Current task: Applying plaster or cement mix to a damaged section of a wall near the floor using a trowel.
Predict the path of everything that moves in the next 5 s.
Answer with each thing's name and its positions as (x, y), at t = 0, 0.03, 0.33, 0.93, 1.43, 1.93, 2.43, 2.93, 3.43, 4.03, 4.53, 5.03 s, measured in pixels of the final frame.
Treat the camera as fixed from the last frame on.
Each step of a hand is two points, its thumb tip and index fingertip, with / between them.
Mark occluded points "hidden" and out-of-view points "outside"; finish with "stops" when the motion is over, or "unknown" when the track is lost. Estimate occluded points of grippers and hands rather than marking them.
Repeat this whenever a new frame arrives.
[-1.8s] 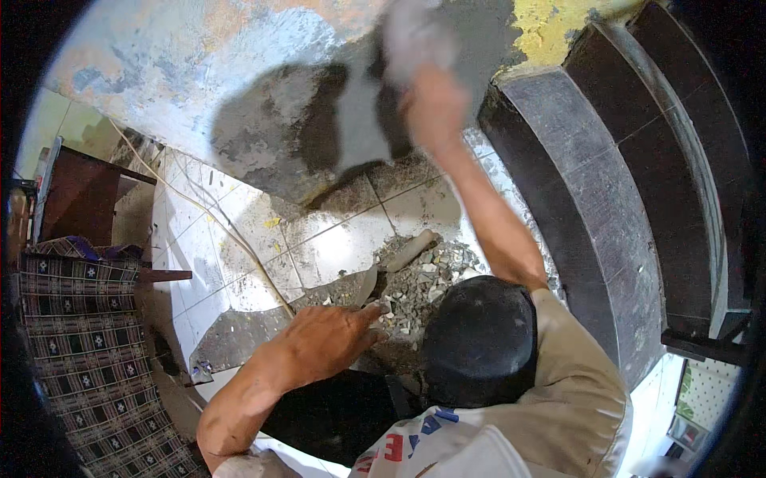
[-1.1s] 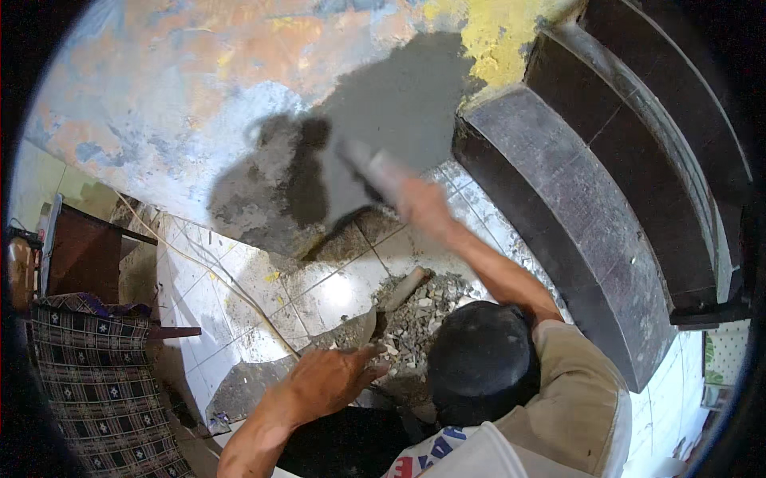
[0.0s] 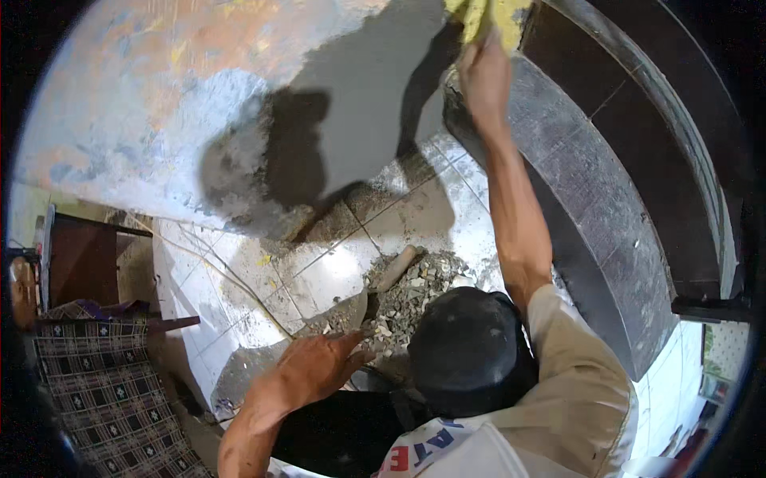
folded paper smoothing pad: (483, 24) (483, 21) (283, 174) (317, 143) (334, 217) (347, 183) (442, 136) (396, 182) (400, 152) (440, 74) (408, 78) (345, 302)
left hand: (371, 356)/(367, 334) (371, 357)/(367, 335) (374, 352)/(370, 330) (361, 364)/(358, 344) (364, 373)/(360, 348) (362, 378)/(363, 350) (366, 372)/(365, 345) (358, 363)/(357, 339) (366, 360)/(363, 337) (369, 357)/(366, 333) (364, 359)/(363, 334) (313, 332)/(313, 315)
right hand: (443, 62)/(444, 39) (445, 49)/(445, 38) (309, 185)/(300, 160) (322, 181)/(295, 165) (349, 241)/(326, 224) (364, 211)/(336, 207) (446, 143)/(448, 126) (397, 186)/(400, 155) (393, 169)/(396, 133) (403, 109)/(417, 73) (401, 102)/(400, 86) (381, 313)/(349, 292)

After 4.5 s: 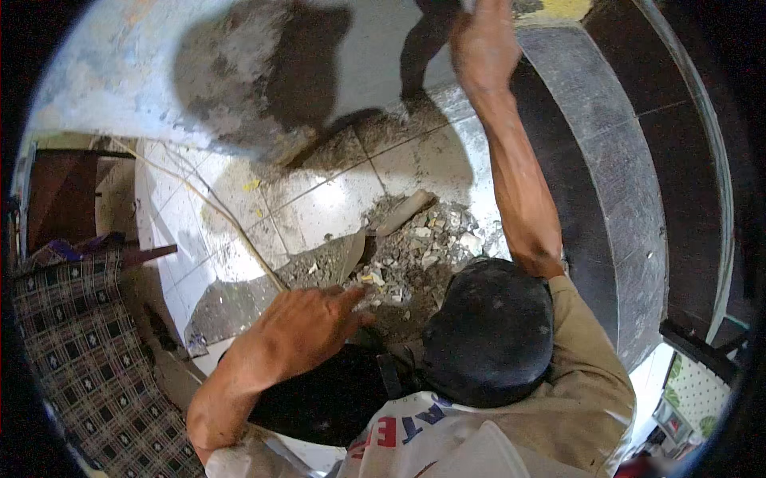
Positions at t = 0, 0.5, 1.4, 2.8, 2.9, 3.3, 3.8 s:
folded paper smoothing pad: (469, 6) (345, 249) (369, 311) (390, 316) (391, 322) stops
wooden-handled pointed trowel: (373, 234) (373, 234) (365, 45) (380, 129) (394, 113) (415, 119) (491, 110)
left hand: (361, 320)/(361, 288) (304, 284)/(306, 264) (336, 330)/(329, 319) (353, 344)/(351, 328) stops
right hand: (454, 30)/(456, 12) (382, 265)/(350, 235) (393, 85)/(400, 64) (409, 138)/(402, 121) (416, 134)/(408, 117) (460, 130)/(442, 119) (500, 160)/(502, 135)

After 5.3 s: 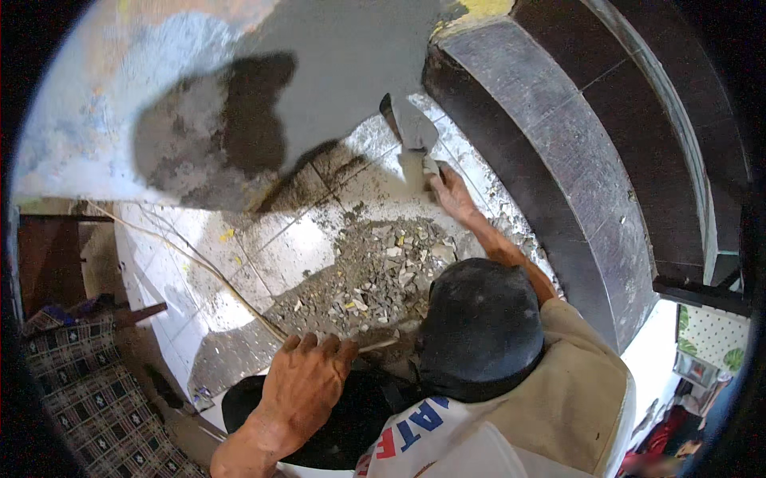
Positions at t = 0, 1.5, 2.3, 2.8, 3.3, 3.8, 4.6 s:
folded paper smoothing pad: (373, 342) (348, 336) (353, 335) (358, 332) (361, 336) (368, 336) (376, 345)
wooden-handled pointed trowel: (420, 140) (365, 8) (374, 5) (363, 11) (353, 18) (313, 45) (312, 158)
left hand: (338, 366)/(345, 350) (322, 344)/(322, 338) (323, 347)/(327, 336) (329, 344)/(327, 339) (330, 343)/(333, 337) (334, 347)/(336, 340) (345, 364)/(341, 358)
right hand: (430, 172)/(429, 163) (397, 27)/(382, 43) (396, 30)/(404, 39) (386, 38)/(397, 43) (364, 56)/(381, 49) (334, 97)/(350, 79) (342, 167)/(335, 157)

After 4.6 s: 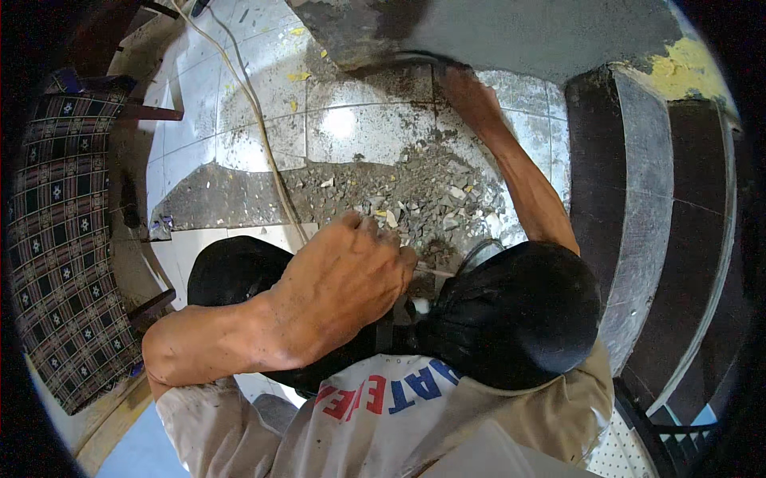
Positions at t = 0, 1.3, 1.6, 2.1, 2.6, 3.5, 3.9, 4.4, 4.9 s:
wooden-handled pointed trowel: (431, 63) (438, 85) (475, 96) (499, 73) (491, 77) (486, 90) (515, 86) (519, 138) (553, 113)
left hand: (382, 273)/(380, 264) (379, 284)/(385, 267) (377, 284)/(382, 270) (375, 284)/(388, 264) (377, 286)/(389, 269) (373, 289)/(387, 269) (375, 289)/(386, 273) (375, 282)/(386, 265) (367, 277)/(383, 262)
right hand: (452, 90)/(452, 78) (476, 106)/(477, 96) (505, 129)/(505, 126) (520, 94)/(520, 97) (522, 110)/(529, 112) (523, 121)/(524, 121) (527, 118)/(532, 122) (523, 167)/(529, 156) (539, 148)/(552, 141)

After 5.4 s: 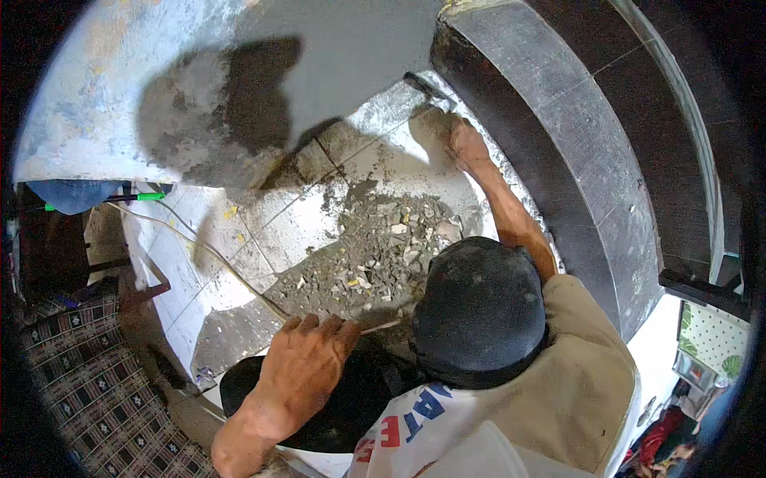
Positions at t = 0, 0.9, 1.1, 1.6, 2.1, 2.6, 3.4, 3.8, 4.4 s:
folded paper smoothing pad: (377, 323) (360, 320) (348, 321) (343, 315) (352, 323) (351, 321) (348, 319) (346, 320) (338, 307)
wooden-handled pointed trowel: (436, 97) (441, 50) (473, 8) outside outside (446, 14) outside (473, 17) (446, 11)
left hand: (336, 348)/(345, 332) (330, 334)/(332, 325) (321, 332)/(324, 321) (315, 326)/(316, 314) (322, 333)/(329, 315) (323, 331)/(320, 324) (319, 331)/(319, 324) (320, 331)/(322, 319) (316, 323)/(315, 313)
right hand: (446, 133)/(451, 122) (427, 96)/(419, 92) (447, 41)/(436, 47) outside/(420, 3) (445, 6)/(425, 24) (446, 15)/(422, 34) (453, 9)/(427, 26) (448, 22)/(444, 32) (448, 22)/(424, 34)

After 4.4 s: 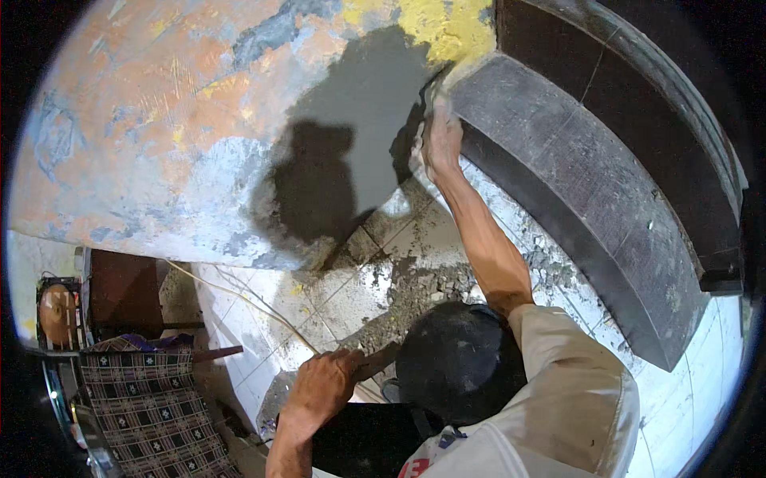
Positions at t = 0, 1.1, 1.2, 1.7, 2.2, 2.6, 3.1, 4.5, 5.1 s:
folded paper smoothing pad: (376, 361) (382, 368) (385, 368) (390, 368) (395, 373) (394, 367) (399, 370) (363, 324) (349, 291)
wooden-handled pointed trowel: (433, 96) (437, 198) (456, 192) (409, 226) (375, 239) (350, 262) (390, 287) (469, 194) (418, 222)
left hand: (357, 373)/(358, 366) (352, 382)/(360, 370) (357, 383)/(363, 369) (363, 384)/(366, 377) (364, 390)/(369, 379) (366, 384)/(369, 374) (369, 390)/(373, 378) (341, 347)/(335, 327) (327, 305)/(327, 301)
right hand: (438, 105)/(422, 123) (461, 217)/(470, 202) (473, 222)/(484, 203) (438, 242)/(434, 227) (407, 245)/(388, 238) (379, 263)/(369, 253) (419, 269)/(403, 267) (488, 221)/(485, 204) (435, 273)/(435, 255)

